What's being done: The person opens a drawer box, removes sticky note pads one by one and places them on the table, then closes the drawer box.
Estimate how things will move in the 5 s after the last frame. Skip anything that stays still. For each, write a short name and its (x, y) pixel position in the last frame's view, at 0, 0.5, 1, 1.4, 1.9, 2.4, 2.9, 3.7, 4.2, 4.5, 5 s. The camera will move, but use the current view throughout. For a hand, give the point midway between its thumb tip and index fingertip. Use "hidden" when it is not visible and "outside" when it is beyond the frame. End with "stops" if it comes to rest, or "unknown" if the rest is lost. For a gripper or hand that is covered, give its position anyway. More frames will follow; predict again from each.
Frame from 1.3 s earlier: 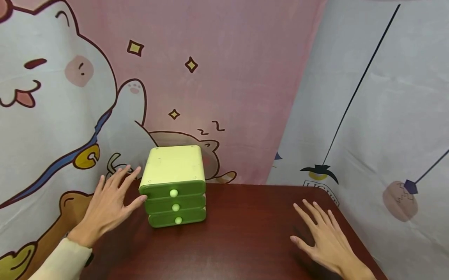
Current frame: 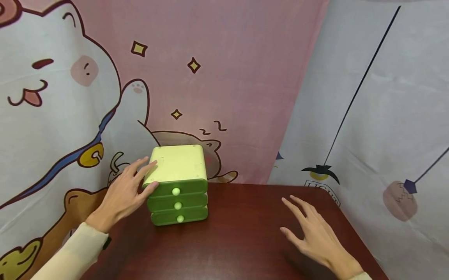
left hand: (161, 174) (163, 172) (165, 171) (166, 171) (166, 171) stops
right hand: (287, 215) (278, 212) (266, 210) (254, 208) (240, 206) (222, 203) (212, 199) (189, 195) (185, 196) (182, 197) (181, 198)

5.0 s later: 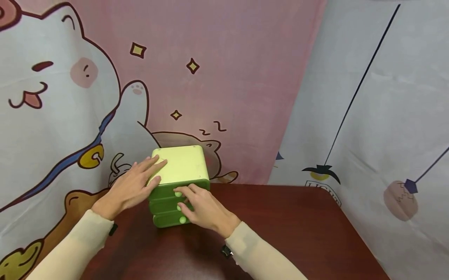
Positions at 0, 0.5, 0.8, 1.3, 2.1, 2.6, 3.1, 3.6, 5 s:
green plastic drawer with round knob: (177, 191) (177, 191) (178, 193) (177, 194) (176, 197) (176, 201) (177, 204) (177, 207) (178, 212)
right hand: (180, 199) (180, 199) (181, 200) (181, 203) (181, 209) (181, 216) (183, 221) (183, 226) (184, 241)

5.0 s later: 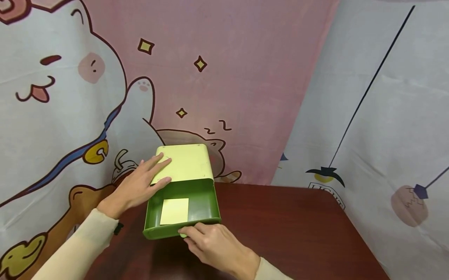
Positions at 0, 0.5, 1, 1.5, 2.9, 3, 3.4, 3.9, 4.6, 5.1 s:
right hand: (188, 240) (188, 241) (190, 246) (192, 245) (192, 212) (191, 209) (184, 203) (177, 212) (171, 223) (173, 226)

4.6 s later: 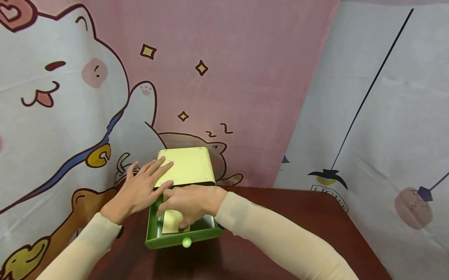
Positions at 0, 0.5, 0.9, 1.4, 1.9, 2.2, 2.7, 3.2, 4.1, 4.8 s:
yellow sticky note pad: (175, 220) (175, 221) (174, 222) (178, 221) (181, 217) (183, 215) (185, 213) (186, 208) (201, 194) (226, 187)
right hand: (173, 225) (175, 229) (175, 229) (179, 228) (181, 225) (184, 223) (187, 221) (186, 214) (202, 197) (228, 188)

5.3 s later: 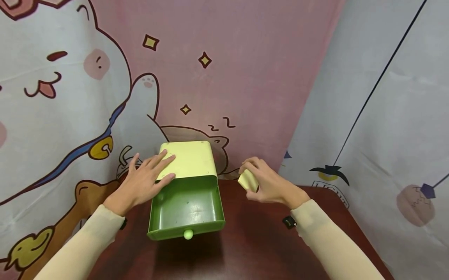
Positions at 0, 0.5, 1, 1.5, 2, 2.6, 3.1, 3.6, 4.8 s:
yellow sticky note pad: (248, 181) (260, 183) (267, 188) (273, 192) (275, 194) (275, 196) (276, 196) stops
right hand: (249, 183) (261, 185) (268, 190) (274, 195) (276, 197) (277, 196) (276, 195) (277, 197) (253, 217)

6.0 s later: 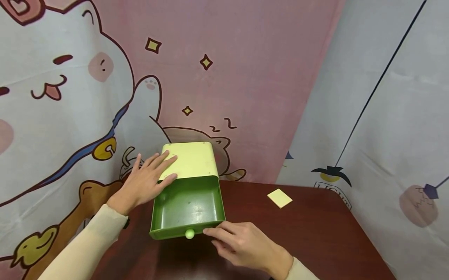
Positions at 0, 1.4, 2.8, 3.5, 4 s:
green plastic drawer with round knob: (188, 209) (188, 209) (187, 205) (187, 201) (186, 197)
right hand: (213, 240) (195, 240) (193, 229) (191, 219) (192, 211)

